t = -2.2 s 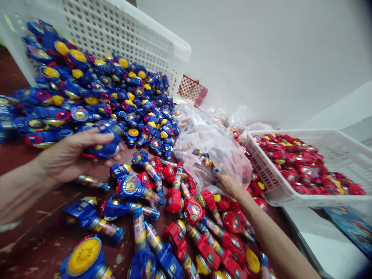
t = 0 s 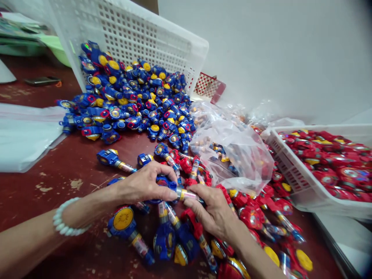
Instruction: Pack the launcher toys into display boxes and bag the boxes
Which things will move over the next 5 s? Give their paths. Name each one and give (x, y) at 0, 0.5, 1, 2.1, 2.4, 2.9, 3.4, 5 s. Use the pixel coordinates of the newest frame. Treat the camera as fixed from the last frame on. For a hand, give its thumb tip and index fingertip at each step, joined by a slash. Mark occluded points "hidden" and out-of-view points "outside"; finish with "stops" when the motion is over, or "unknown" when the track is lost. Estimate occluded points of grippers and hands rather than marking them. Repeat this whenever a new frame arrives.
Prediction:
blue launcher toy head: (164, 188) (164, 178) (164, 172) (167, 182) stops
printed launcher handle tube: (189, 197) (186, 185) (187, 179) (190, 185) stops
blue launcher toy head: hidden hidden hidden hidden (159, 182) (159, 189) (160, 181) (174, 163)
printed launcher handle tube: hidden hidden hidden (235, 155) (194, 179) (189, 203) (179, 198) (192, 173)
left hand: (178, 198)/(177, 189) (175, 186)/(174, 178) (174, 184)/(175, 175) unknown
right hand: (187, 199)/(184, 199) (195, 179)/(189, 191) (187, 180)/(185, 178) (231, 153)/(231, 154) (205, 179)/(202, 171) (188, 204)/(183, 203) (181, 197)/(174, 197) (217, 156)/(217, 153)

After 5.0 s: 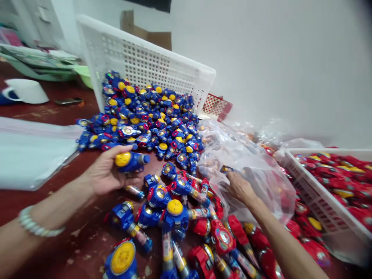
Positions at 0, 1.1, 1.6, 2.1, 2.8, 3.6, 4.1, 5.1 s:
blue launcher toy head: hidden (149, 212) (151, 191) (165, 187) (173, 187) stops
printed launcher handle tube: (228, 170) (178, 233) (180, 210) (185, 200) (191, 203) stops
blue launcher toy head: hidden hidden hidden hidden (109, 154) (146, 212) (148, 211) (149, 215)
printed launcher handle tube: hidden hidden hidden hidden (230, 172) (180, 241) (182, 237) (181, 232)
right hand: (228, 180)/(227, 176) (187, 232)/(179, 241) (183, 220)/(183, 214) (200, 200)/(196, 194) (229, 173)/(229, 172) (180, 257)/(174, 233) (177, 247)/(170, 237) (179, 231)/(176, 239)

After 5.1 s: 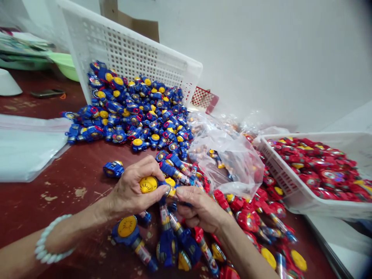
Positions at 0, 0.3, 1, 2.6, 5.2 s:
blue launcher toy head: (150, 186) (151, 186) (155, 173) (149, 210) (149, 210)
printed launcher handle tube: (176, 195) (176, 195) (179, 182) (165, 188) (165, 188)
blue launcher toy head: hidden hidden hidden (137, 151) (185, 173)
printed launcher handle tube: hidden hidden hidden (224, 156) (199, 193)
left hand: (164, 183)/(162, 182) (168, 183)/(165, 183) (171, 171)/(165, 170) (151, 143)/(149, 142) (125, 148)/(120, 141)
right hand: (175, 191)/(173, 200) (179, 192)/(174, 200) (185, 180)/(184, 187) (220, 157)/(225, 156) (213, 157)/(213, 155)

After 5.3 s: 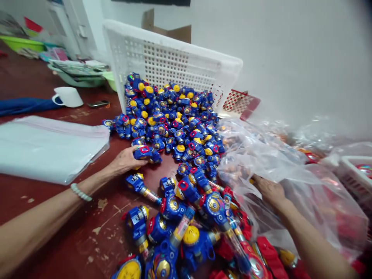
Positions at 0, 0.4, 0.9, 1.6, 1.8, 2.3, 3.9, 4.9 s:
blue launcher toy head: (145, 153) (135, 146) (168, 189) (176, 206) (176, 206) (179, 201) (202, 187) (202, 187)
printed launcher handle tube: (255, 181) (271, 190) (178, 247) (194, 269) (191, 272) (195, 255) (227, 226) (227, 226)
printed launcher handle tube: hidden hidden hidden hidden hidden hidden (278, 184) (218, 267)
left hand: (150, 161)/(147, 152) (141, 147)/(139, 141) (155, 181)/(157, 179) (168, 216)/(166, 202) (170, 212)/(170, 196) (165, 197)/(170, 191) unknown
right hand: (254, 182)/(252, 180) (262, 192)/(259, 183) (175, 252)/(177, 231) (188, 267)/(189, 246) (193, 274)/(186, 271) (190, 262)/(188, 252) (272, 184)/(269, 185) outside

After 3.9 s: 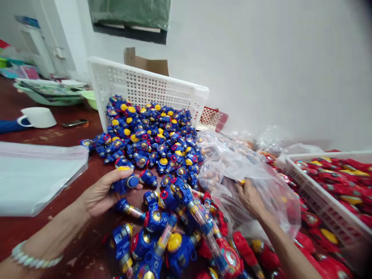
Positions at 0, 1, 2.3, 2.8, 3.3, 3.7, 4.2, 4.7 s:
blue launcher toy head: hidden (169, 233) (164, 241) (164, 241) (164, 241) hidden hidden hidden
printed launcher handle tube: (244, 184) (193, 257) (194, 253) stops
blue launcher toy head: hidden hidden (152, 181) (138, 169) (149, 196) (165, 234) (170, 259) (162, 223)
printed launcher handle tube: hidden hidden hidden (238, 195) (232, 195) (204, 259) outside (200, 249)
printed launcher handle tube: hidden hidden hidden hidden (240, 201) (224, 252) (220, 243) (240, 253)
right hand: (238, 184)/(237, 185) outside/(189, 277) (234, 192)/(235, 189) (238, 195)/(234, 187) (233, 205)/(227, 192) (210, 278)/(198, 253) outside/(196, 275) (211, 267)/(206, 241)

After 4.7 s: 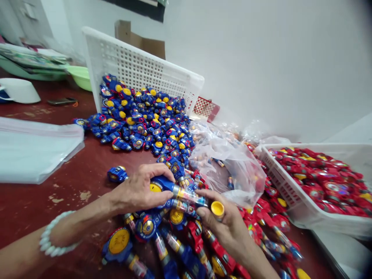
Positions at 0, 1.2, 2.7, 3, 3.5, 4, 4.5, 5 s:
blue launcher toy head: (161, 186) (170, 183) (170, 183) (170, 183) (170, 183) (170, 183) hidden hidden
printed launcher handle tube: (218, 210) (216, 192) (185, 213) (203, 229) (209, 242) (209, 242) hidden hidden
blue launcher toy head: hidden (128, 143) (166, 215) (180, 244) (183, 247) stops
blue launcher toy head: hidden hidden hidden hidden (142, 140) (139, 155) (155, 187) (152, 191)
printed launcher handle tube: hidden hidden hidden hidden hidden (226, 170) (181, 207) (178, 212)
left hand: (171, 193)/(175, 186) (136, 148)/(136, 139) (169, 218)/(176, 207) (146, 145)/(145, 138) (148, 145)/(146, 136) (149, 148)/(146, 145) (169, 185)/(163, 178) (164, 193)/(162, 184)
right hand: (198, 204)/(195, 194) (210, 193)/(212, 179) (191, 208)/(187, 219) (209, 227)/(207, 224) (225, 178)/(229, 176) (222, 178)/(221, 173) (190, 218)/(183, 203) (179, 216)/(174, 209)

